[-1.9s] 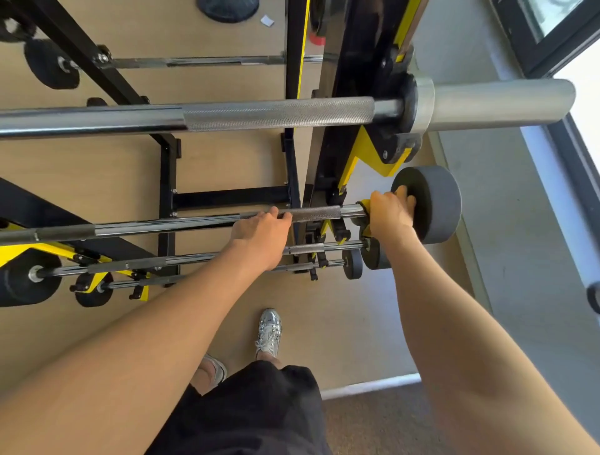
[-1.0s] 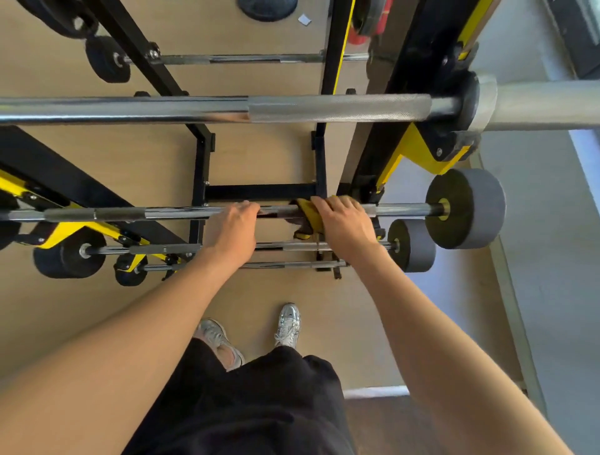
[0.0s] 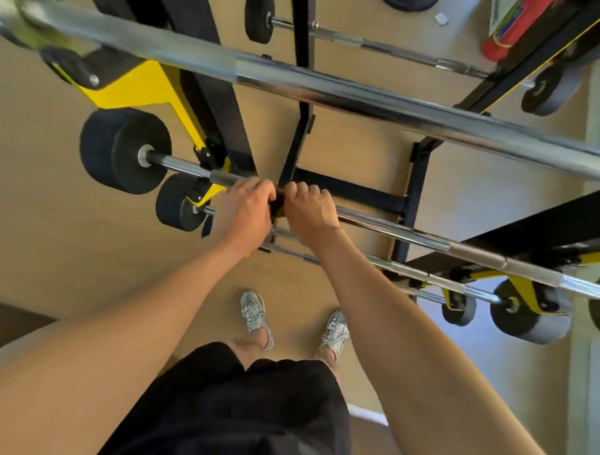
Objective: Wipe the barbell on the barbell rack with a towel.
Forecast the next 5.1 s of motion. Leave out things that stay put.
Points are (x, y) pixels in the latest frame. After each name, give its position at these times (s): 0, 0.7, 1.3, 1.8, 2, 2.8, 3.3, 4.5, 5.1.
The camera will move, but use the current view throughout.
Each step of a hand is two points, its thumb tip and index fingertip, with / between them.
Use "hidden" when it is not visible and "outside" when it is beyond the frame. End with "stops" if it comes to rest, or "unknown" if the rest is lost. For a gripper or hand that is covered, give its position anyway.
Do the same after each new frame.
yellow and brown towel: (280, 204) (167, 146) (171, 180) (184, 176) (226, 184) (222, 181) (225, 179) (268, 191) (303, 204)
left hand: (263, 202)/(270, 196) (139, 187)/(107, 138) (124, 188)/(96, 138) (137, 183)/(104, 142) (179, 193)/(168, 154) (197, 197)/(188, 169) (196, 197)/(189, 159) (203, 200)/(195, 166) (203, 201)/(194, 166)
right hand: (293, 214)/(294, 192) (143, 166)/(159, 140) (144, 169)/(156, 165) (205, 201)/(189, 173) (229, 217)/(239, 172) (228, 186)/(233, 175) (230, 191)/(234, 172) (275, 213)/(277, 184) (311, 187)/(320, 202)

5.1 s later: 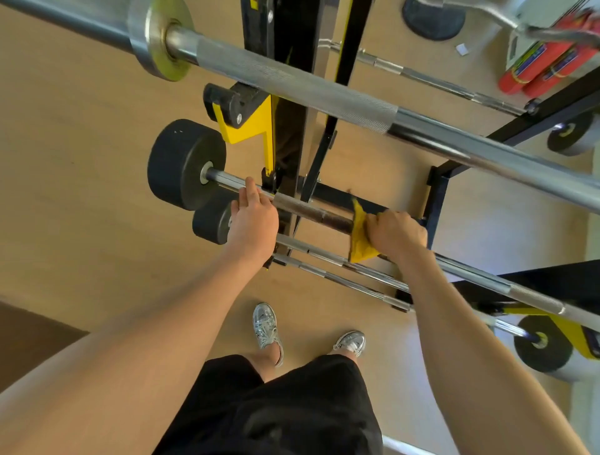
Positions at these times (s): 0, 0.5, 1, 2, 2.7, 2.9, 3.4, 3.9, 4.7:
yellow and brown towel: (362, 234) (338, 233) (344, 229) (274, 202) (310, 217) (358, 235) (542, 306) (547, 308) (571, 303)
left hand: (264, 224)/(258, 187) (263, 229)/(258, 185) (263, 227)/(259, 188) (260, 228)/(261, 187) (258, 227)/(254, 185) (300, 232)/(304, 207) (447, 286)/(480, 255) (467, 312)/(486, 270) (471, 318)/(483, 267)
right hand: (373, 218)/(380, 232) (347, 239)/(348, 221) (352, 247)/(351, 219) (277, 214)/(283, 192) (319, 233)/(322, 203) (367, 251)/(371, 223) (544, 313)/(554, 297) (556, 320)/(563, 300) (539, 323)/(548, 289)

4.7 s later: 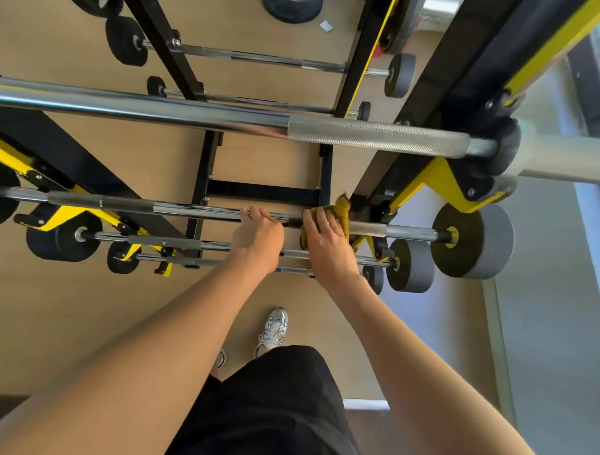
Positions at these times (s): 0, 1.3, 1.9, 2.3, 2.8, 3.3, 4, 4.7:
yellow and brown towel: (336, 218) (331, 247) (298, 241) (235, 282) (195, 284) (208, 253) (275, 253) (252, 249)
left hand: (260, 256)/(261, 208) (252, 260)/(265, 209) (259, 219)/(265, 221) (236, 271)/(251, 258) (186, 279)/(180, 270) (203, 249)/(199, 243) (213, 243)/(217, 241) (211, 252)/(221, 242)
right hand: (317, 243)/(316, 212) (359, 237)/(354, 227) (304, 238)/(303, 224) (261, 265)/(271, 242) (208, 284)/(216, 285) (218, 241)/(221, 228) (275, 256)/(286, 251) (247, 251)/(255, 248)

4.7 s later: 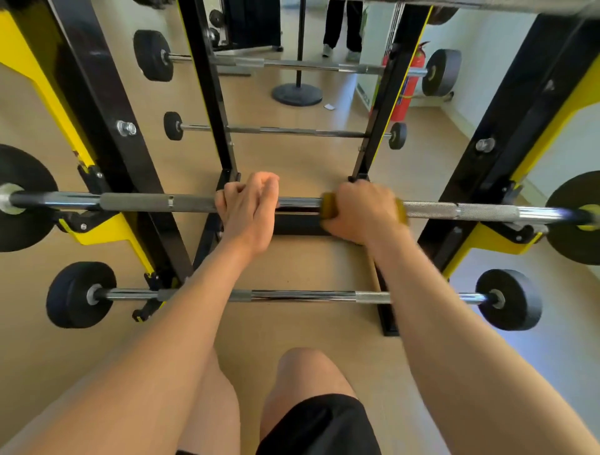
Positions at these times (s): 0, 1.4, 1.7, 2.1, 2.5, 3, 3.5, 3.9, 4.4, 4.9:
yellow and brown towel: (333, 208) (214, 215) (183, 205) (186, 209) (126, 197) (20, 213) (24, 210) (146, 212) (194, 199) (358, 204)
left hand: (271, 182)/(281, 187) (148, 220)/(150, 215) (106, 212)/(109, 208) (96, 214)/(104, 213) (54, 230)/(38, 218) outside/(16, 240) outside/(0, 230) (66, 212)/(82, 204) (165, 237)/(173, 221) (277, 245)/(281, 231)
right hand: (324, 214)/(337, 206) (184, 178)/(205, 194) (174, 224)/(173, 197) (163, 180)/(175, 186) (134, 191)/(131, 174) (35, 213)/(32, 212) (40, 213)/(33, 205) (165, 225)/(161, 187) (206, 210)/(211, 202) (375, 220)/(375, 207)

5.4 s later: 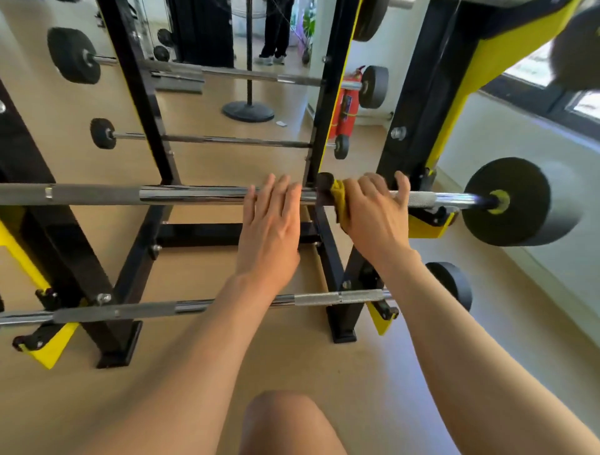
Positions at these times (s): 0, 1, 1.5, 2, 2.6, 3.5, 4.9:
yellow and brown towel: (337, 197) (409, 199) (394, 207) (423, 210) (450, 187) (341, 206) (341, 206)
left hand: (281, 237)/(294, 184) (311, 234)/(333, 183) (325, 242)/(360, 200) (329, 243)/(362, 194) (313, 227)/(336, 180) (271, 218)/(277, 192) (286, 198)/(283, 197)
right hand: (352, 212)/(352, 192) (414, 218)/(419, 208) (390, 188)/(420, 200) (415, 206)/(433, 193) (419, 206)/(442, 191) (331, 169)/(340, 186) (321, 171)/(331, 185)

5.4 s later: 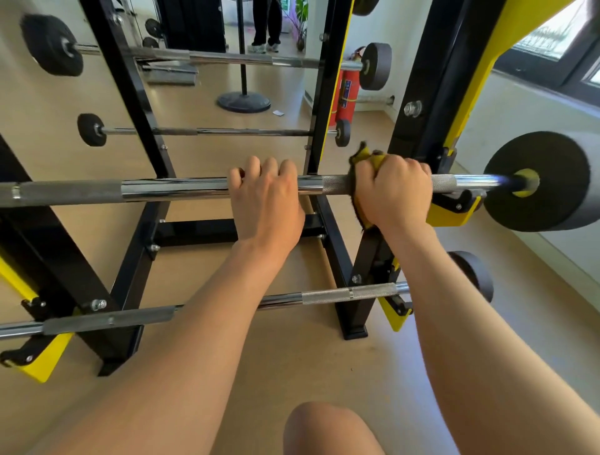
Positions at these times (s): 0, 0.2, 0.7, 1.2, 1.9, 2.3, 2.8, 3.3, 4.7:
yellow and brown towel: (366, 178) (313, 182) (386, 185) (365, 179) (429, 179) (409, 182) (157, 164) (68, 196) (100, 203)
left hand: (288, 194)/(285, 183) (273, 184)/(282, 182) (265, 186)/(280, 179) (268, 184)/(278, 184) (268, 188)/(279, 185) (265, 197)/(283, 181) (112, 183)/(105, 157) (8, 257)/outside (46, 243)/outside
right hand: (370, 153)/(373, 186) (306, 191)/(305, 177) (393, 177)/(398, 175) (352, 199)/(359, 171) (385, 201)/(428, 171) (364, 199)/(390, 172) (119, 187)/(114, 177) (39, 185)/(53, 187) (57, 182)/(67, 183)

